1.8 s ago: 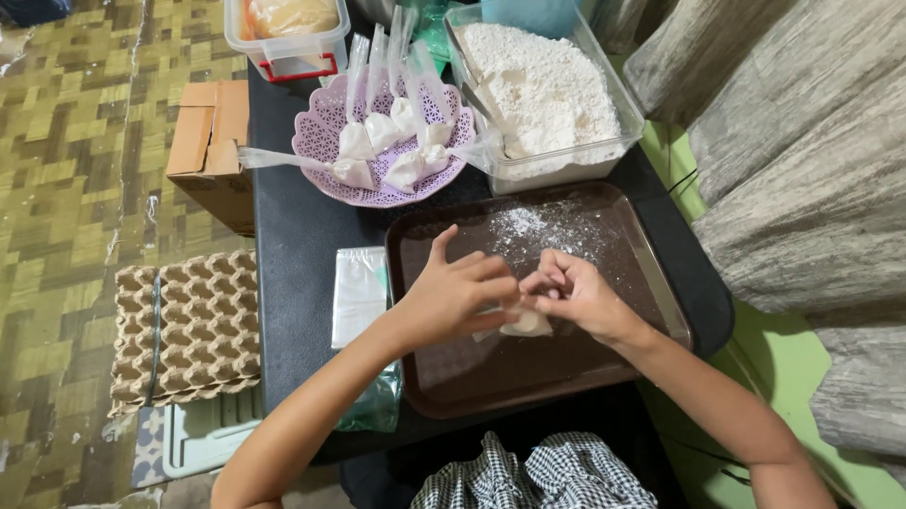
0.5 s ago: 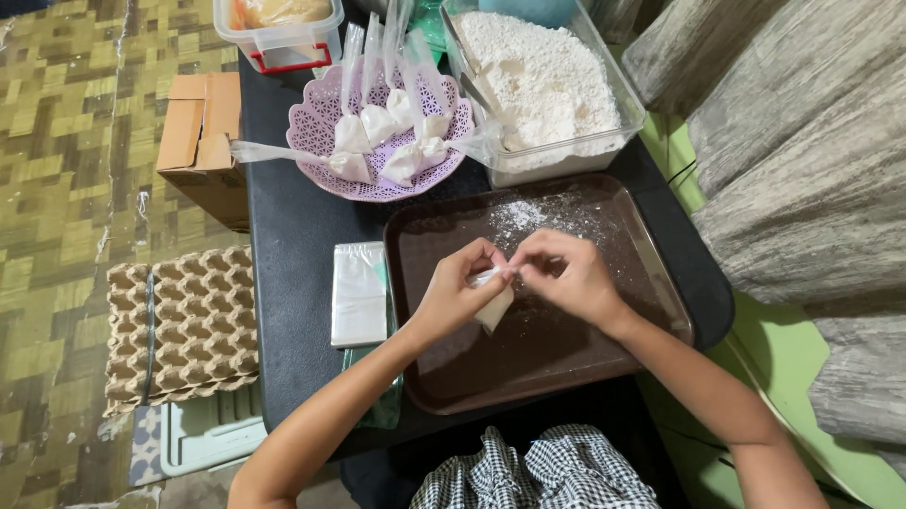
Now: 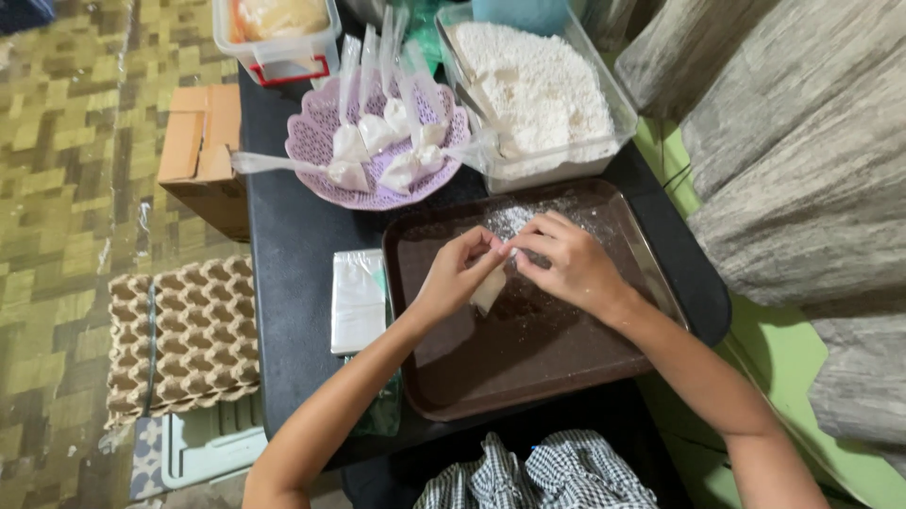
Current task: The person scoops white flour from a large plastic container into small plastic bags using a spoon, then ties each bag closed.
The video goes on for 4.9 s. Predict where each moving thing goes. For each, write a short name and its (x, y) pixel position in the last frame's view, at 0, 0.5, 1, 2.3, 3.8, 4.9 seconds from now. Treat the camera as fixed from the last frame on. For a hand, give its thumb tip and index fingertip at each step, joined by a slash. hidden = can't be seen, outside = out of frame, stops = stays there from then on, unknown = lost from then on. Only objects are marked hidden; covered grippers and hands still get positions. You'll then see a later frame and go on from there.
small flour-filled plastic bag: (488, 290) (488, 288) (485, 293) (485, 290) (370, 168) (381, 196)
left hand: (510, 254)/(506, 255) (504, 250)/(512, 254) (507, 257)/(521, 254) (506, 266)/(512, 265) (382, 179)/(386, 158) (367, 204)/(382, 187)
right hand: (515, 251)/(511, 250) (534, 208)/(529, 211) (527, 205)/(523, 212) (515, 202)/(514, 210) (408, 163)/(412, 166) (373, 187)/(383, 179)

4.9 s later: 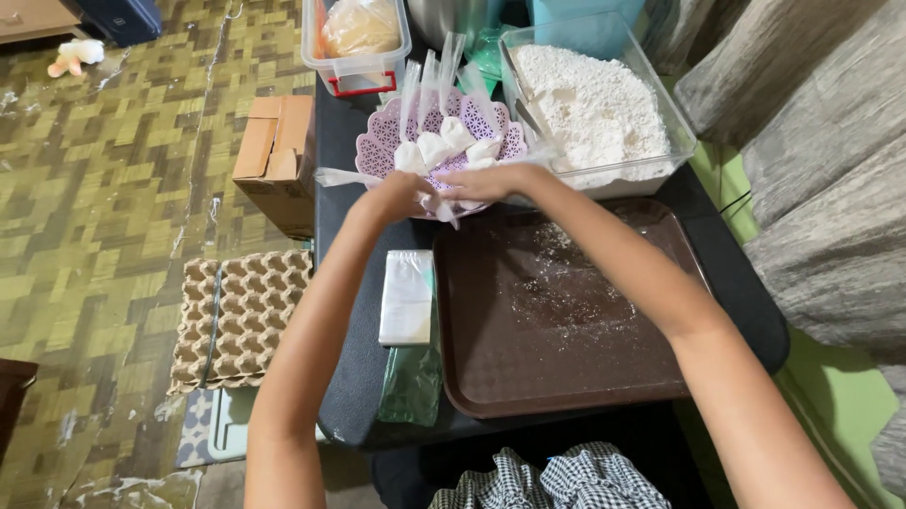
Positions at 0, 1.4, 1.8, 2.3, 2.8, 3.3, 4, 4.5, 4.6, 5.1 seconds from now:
empty clear plastic bag: hidden hidden hidden hidden hidden hidden (408, 296) (394, 296) (393, 302) (395, 318)
left hand: (423, 211)/(438, 196) (502, 312)/(505, 300) (411, 306)/(379, 291) (397, 291)/(383, 301) (393, 293)/(385, 297) (399, 289)/(386, 275) (391, 279)/(388, 284) (361, 277)/(373, 273) (357, 281)/(366, 280) (376, 336)/(387, 327)
right hand: (435, 193)/(442, 188) (574, 294)/(576, 282) (577, 302)/(561, 278) (520, 283)/(512, 274) (412, 267)/(411, 250) (398, 266)/(408, 261) (405, 278)/(407, 266) (411, 260)/(403, 236) (411, 278)/(387, 247) (403, 358)/(395, 335)

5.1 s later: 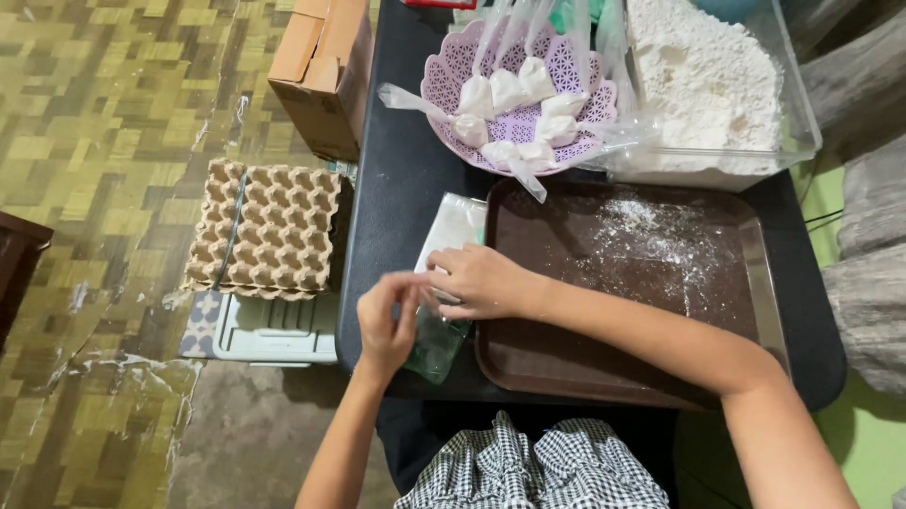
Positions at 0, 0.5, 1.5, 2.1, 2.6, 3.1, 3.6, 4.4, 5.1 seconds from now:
empty clear plastic bag: (442, 269) (436, 302) (412, 287) (373, 319) (372, 278) (476, 215) (604, 266) (662, 242) (696, 240)
left hand: (418, 283)/(433, 277) (438, 335)/(454, 341) (388, 363)/(396, 357) (408, 266)/(398, 273) (368, 192)/(399, 187) (387, 146)/(415, 155) (584, 297)/(584, 284) (731, 182)/(715, 187) (735, 180)/(724, 184)
right hand: (435, 309)/(432, 284) (444, 295)/(426, 267) (457, 261)/(416, 233) (440, 272)/(413, 250) (418, 304)/(408, 259) (544, 243)/(540, 236) (703, 207)/(703, 196) (733, 169)/(731, 158) (735, 158)/(727, 181)

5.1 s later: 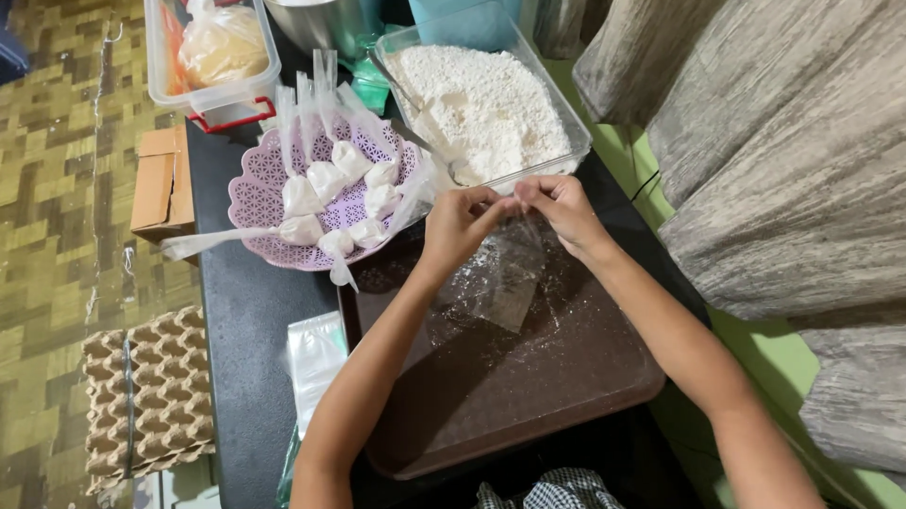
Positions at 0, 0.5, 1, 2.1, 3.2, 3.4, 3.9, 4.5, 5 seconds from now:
empty clear plastic bag: (515, 269) (500, 276) (505, 278) (512, 282) (515, 271) (526, 265) (512, 274) (490, 244) (497, 243)
left hand: (516, 207)/(513, 212) (527, 219)/(519, 220) (515, 210)/(514, 209) (505, 207)/(503, 203) (494, 193)/(489, 184) (502, 195)/(481, 153) (490, 175)/(499, 181) (430, 144)/(434, 146) (490, 180)/(473, 183)
right hand: (513, 186)/(520, 205) (512, 207)/(521, 209) (514, 188)/(507, 201) (509, 193)/(503, 208) (488, 247)/(491, 236) (497, 243)/(509, 232) (490, 245)/(487, 240) (492, 268)/(495, 259) (488, 253)/(498, 215)

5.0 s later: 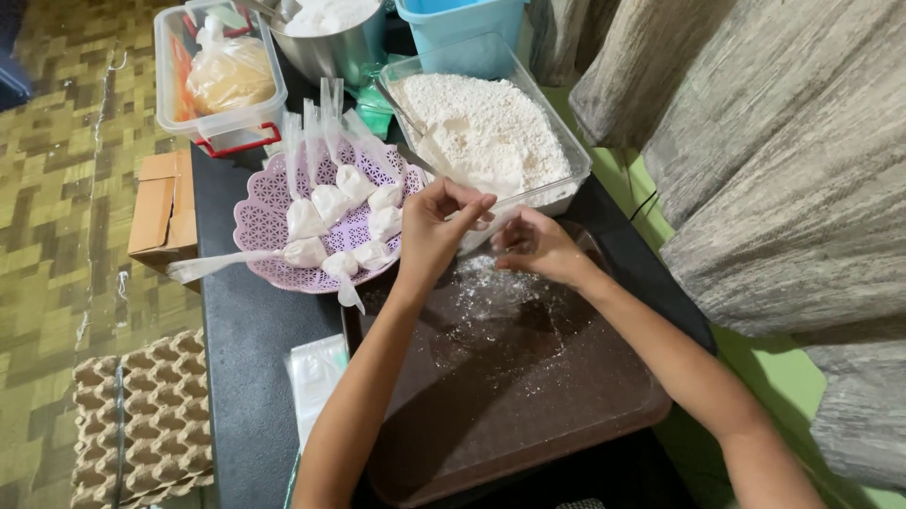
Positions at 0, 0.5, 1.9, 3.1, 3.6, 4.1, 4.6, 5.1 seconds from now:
empty clear plastic bag: (503, 262) (512, 268) (524, 293) (556, 256) (547, 263) (527, 267) (523, 265) (519, 262)
metal spoon: hidden hidden hidden (442, 176) (435, 162) (428, 159) (419, 149) (423, 150)
left hand: (497, 199)/(479, 203) (463, 177)/(456, 184) (506, 217)/(491, 219) (414, 139)/(427, 145) (378, 135)/(401, 144) (361, 130)/(388, 130) (340, 131)/(366, 123) (342, 128)/(369, 121)
right hand: (492, 271)/(502, 233) (500, 261)/(498, 262) (536, 214)/(509, 199) (509, 170)/(510, 161) (509, 172)/(507, 149) (497, 171)/(497, 140) (489, 179)/(488, 171) (489, 182)/(491, 164)

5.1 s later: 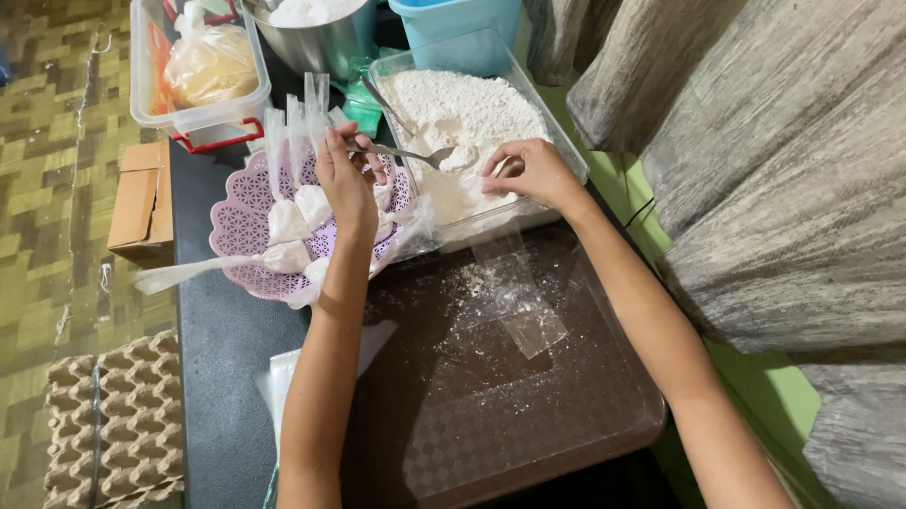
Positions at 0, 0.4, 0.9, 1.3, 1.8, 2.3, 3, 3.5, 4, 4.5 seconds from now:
empty clear plastic bag: (512, 276) (507, 286) (502, 288) (501, 293) (501, 294) (498, 296) (500, 298) (507, 295) (509, 290) (519, 295)
metal spoon: (413, 156) (410, 156) (411, 158) (415, 164) (417, 170) (414, 167) (417, 177) (414, 174) (420, 159) (432, 144)
left hand: (327, 131)/(356, 124) (325, 134)/(354, 126) (324, 133)/(351, 129) (329, 136)/(355, 130) (332, 135)/(361, 132) (327, 136)/(355, 132) (334, 135)/(363, 132) (337, 126)/(365, 127) (359, 88)/(385, 98) (390, 66)/(412, 85)
right hand: (483, 192)/(485, 172) (475, 192)/(483, 180) (476, 195)/(476, 187) (477, 192)/(472, 182) (473, 193)/(472, 179) (476, 199)/(478, 190) (476, 198)/(481, 187) (478, 199)/(480, 184) (483, 200)/(485, 186) (488, 194)/(494, 189)

